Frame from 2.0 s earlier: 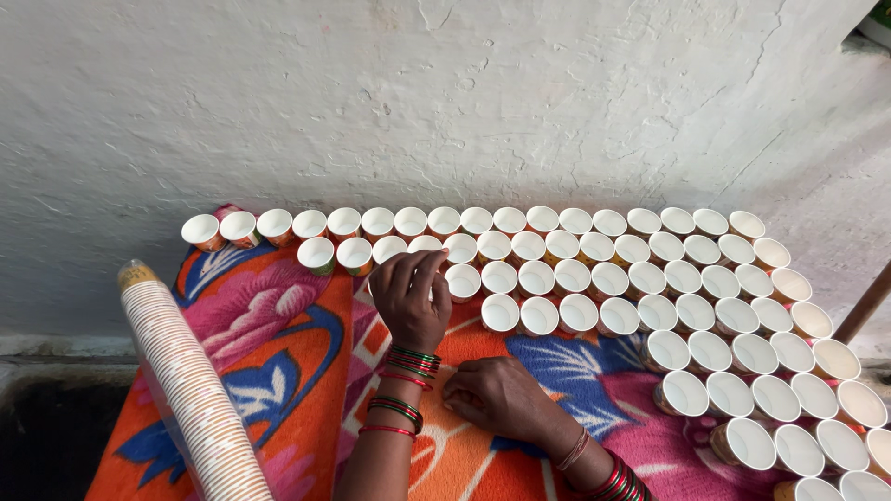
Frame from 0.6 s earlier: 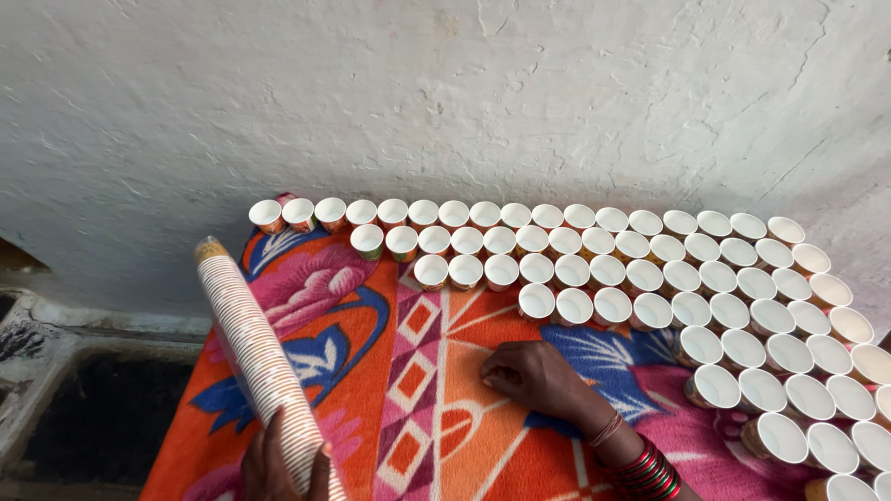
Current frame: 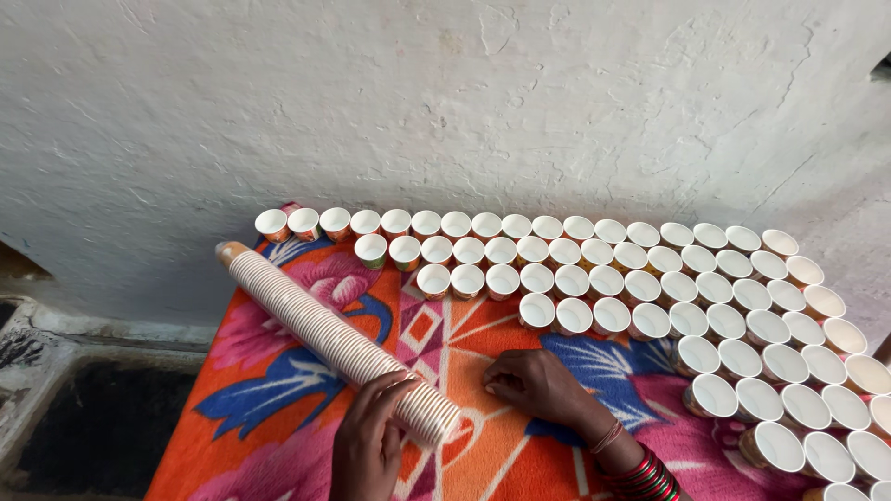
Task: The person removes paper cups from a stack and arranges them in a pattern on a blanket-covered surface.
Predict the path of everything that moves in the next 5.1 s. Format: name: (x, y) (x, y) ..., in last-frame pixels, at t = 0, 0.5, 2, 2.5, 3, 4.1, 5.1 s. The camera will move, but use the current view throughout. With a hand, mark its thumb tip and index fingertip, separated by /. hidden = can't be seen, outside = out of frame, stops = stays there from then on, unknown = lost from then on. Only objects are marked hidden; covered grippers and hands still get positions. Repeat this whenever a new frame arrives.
long stack of paper cups: (338, 344) (346, 339) (343, 316) stops
clear plastic wrapper: (451, 440) (459, 427) (490, 359) (491, 356) (499, 356) (513, 359) (492, 395)
left hand: (396, 418)/(411, 379) (401, 407)/(421, 348) (479, 382)/(487, 330) (479, 383)/(485, 332) (479, 387)/(485, 334) (479, 379)/(482, 329) (479, 370)/(483, 322)
right hand: (491, 389)/(489, 383) (490, 392)/(489, 384) (495, 367)/(497, 359) (503, 367)/(502, 358) (519, 360)/(522, 356) (548, 357)/(550, 358) (501, 405)/(501, 392)

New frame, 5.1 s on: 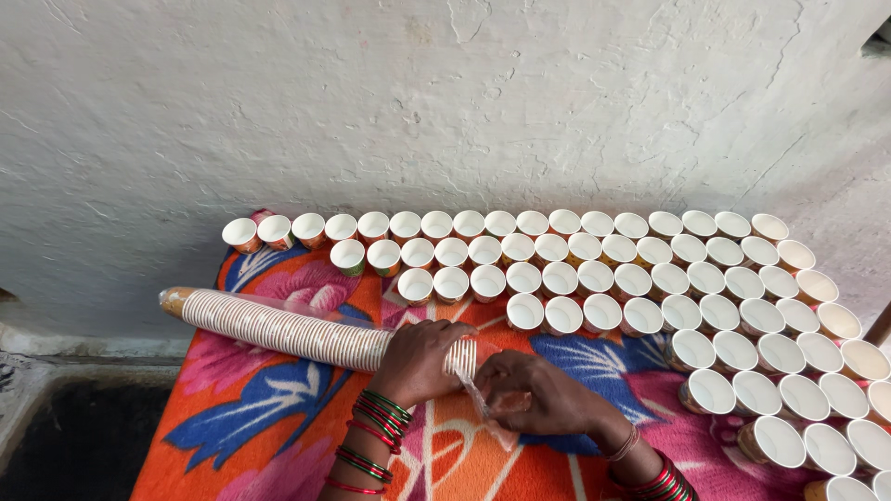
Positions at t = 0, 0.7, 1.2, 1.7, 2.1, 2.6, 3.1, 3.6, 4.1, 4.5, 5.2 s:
clear plastic wrapper: (484, 411) (469, 424) (451, 423) (454, 423) (433, 415) (428, 413) (435, 422) (438, 421) (438, 421) (457, 416) (451, 418)
left hand: (470, 382)/(471, 330) (423, 384)/(425, 321) (401, 372)/(398, 315) (392, 362)/(385, 336) (393, 357)/(388, 322) (401, 357)/(406, 318) (429, 386)/(431, 327) (416, 379)/(428, 331) (416, 381)/(425, 332) (421, 375)/(431, 324) (442, 398)/(438, 333)
right hand: (494, 422)/(493, 407) (491, 446)/(466, 439) (475, 458)/(457, 451) (470, 435)/(458, 407) (469, 441)/(433, 415) (463, 442)/(431, 415) (458, 442)/(434, 417) (486, 379)/(485, 371) (490, 378)/(486, 347) (485, 396)/(491, 385) (484, 422)/(467, 400)

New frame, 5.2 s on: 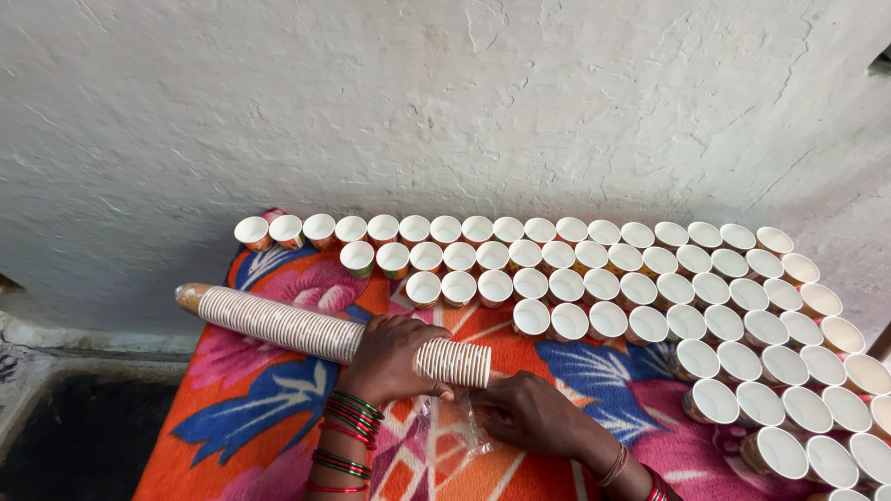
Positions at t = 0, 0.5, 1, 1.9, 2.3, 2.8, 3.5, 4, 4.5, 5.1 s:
long stack of paper cups: (331, 337) (333, 338) (333, 337) (330, 338) (328, 338) (318, 339) (311, 334) (345, 343) (373, 348) (374, 348)
yellow paper cup: hidden hidden hidden (497, 363) (498, 363) (507, 363) (612, 411) (731, 461) outside outside
left hand: (447, 402)/(445, 337) (456, 391)/(451, 335) (464, 391)/(459, 332) (474, 389)/(475, 335) (476, 389)/(475, 334) (475, 390)/(473, 340) (472, 389)/(474, 336) (476, 388)/(485, 334) stops
right hand: (489, 427)/(472, 404) (489, 448)/(462, 421) (505, 381)/(510, 378) (511, 384)/(512, 375) (514, 380)/(518, 374) (529, 367)/(527, 359) (629, 446)/(632, 425) (733, 500)/(745, 488) outside outside

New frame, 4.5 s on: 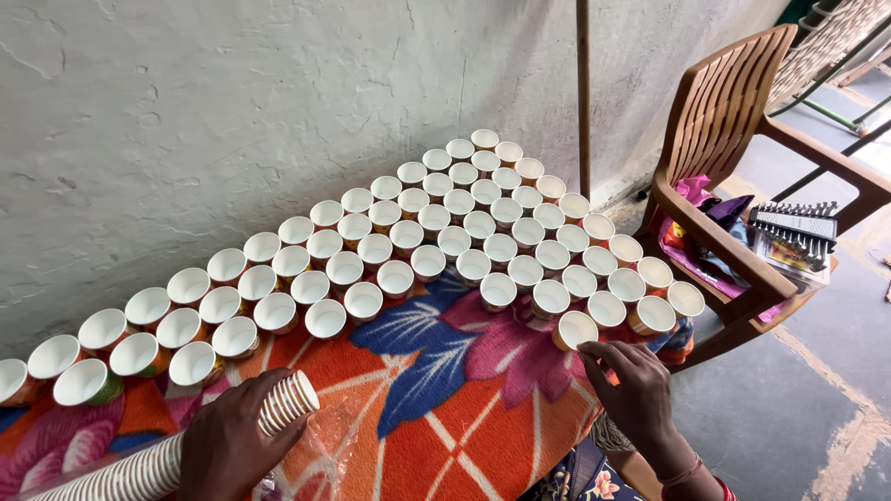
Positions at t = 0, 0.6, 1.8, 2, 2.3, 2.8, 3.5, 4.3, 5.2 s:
long stack of paper cups: (153, 469) (153, 468) (116, 483) outside outside outside outside (222, 443) (230, 430)
yellow paper cup: hidden hidden hidden hidden hidden hidden (360, 386) (576, 353) (625, 337)
left hand: (306, 419)/(284, 364) (310, 420)/(285, 365) (303, 421)/(288, 365) (305, 422)/(286, 373) (313, 429)/(297, 380) (335, 441)/(316, 390) (344, 432)/(326, 383) (364, 422)/(356, 362) (366, 422)/(360, 359)
right hand: (582, 359)/(585, 350) (585, 350)/(589, 341) (525, 373)/(522, 361) (418, 414)/(412, 403) (362, 422)/(350, 397) (347, 428)/(350, 416) (382, 396)/(382, 389) (599, 376)/(600, 368) (636, 362)/(637, 353)

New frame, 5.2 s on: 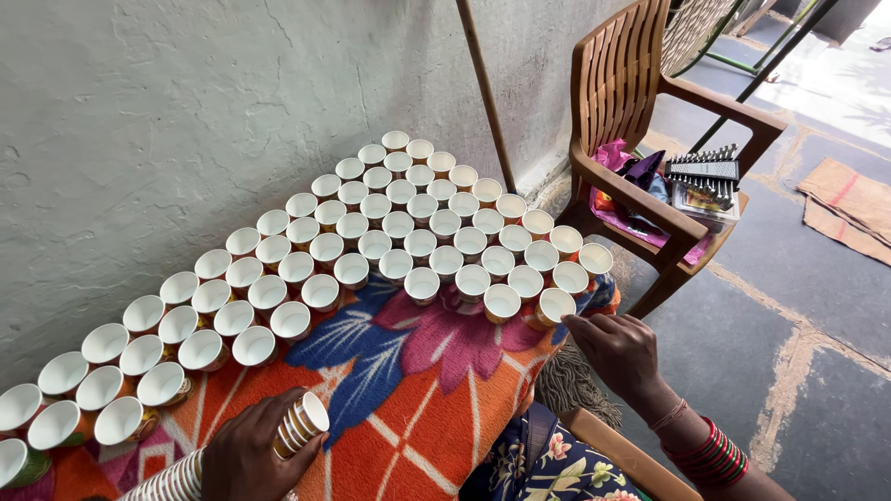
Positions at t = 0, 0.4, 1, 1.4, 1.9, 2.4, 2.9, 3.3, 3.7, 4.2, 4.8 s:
long stack of paper cups: (174, 482) (168, 488) outside outside stops
yellow paper cup: hidden hidden hidden hidden (316, 426) (329, 421) (409, 385) (488, 349) (522, 330) stops
left hand: (319, 442)/(303, 381) (321, 439)/(304, 381) (327, 440)/(307, 387) (331, 448)/(315, 396) (338, 452)/(322, 395) (340, 452)/(322, 397) (340, 447)/(324, 394) stops
right hand: (568, 329)/(568, 320) (567, 328)/(565, 317) (441, 402)/(431, 394) (369, 431)/(356, 416) (363, 441)/(357, 424) (372, 430)/(368, 414) (447, 393)/(444, 378) (514, 370)/(515, 361) (541, 357)/(543, 344) stops

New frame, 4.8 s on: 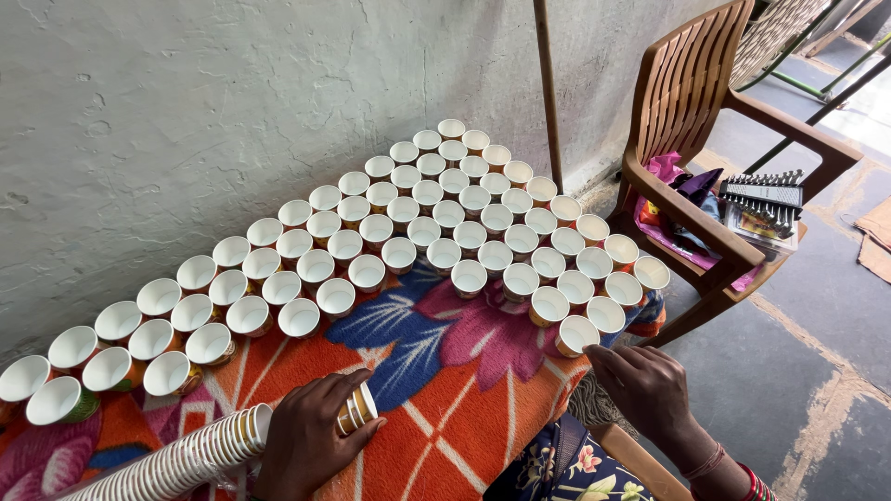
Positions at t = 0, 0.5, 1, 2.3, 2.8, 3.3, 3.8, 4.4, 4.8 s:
yellow paper cup: hidden hidden hidden (373, 403) (416, 367) (492, 303) (502, 306) stops
right hand: (589, 365)/(591, 352) (588, 364)/(589, 350) (571, 367)/(569, 363) (389, 420)/(388, 404) (442, 381)/(438, 367) (498, 327)/(497, 320) stops

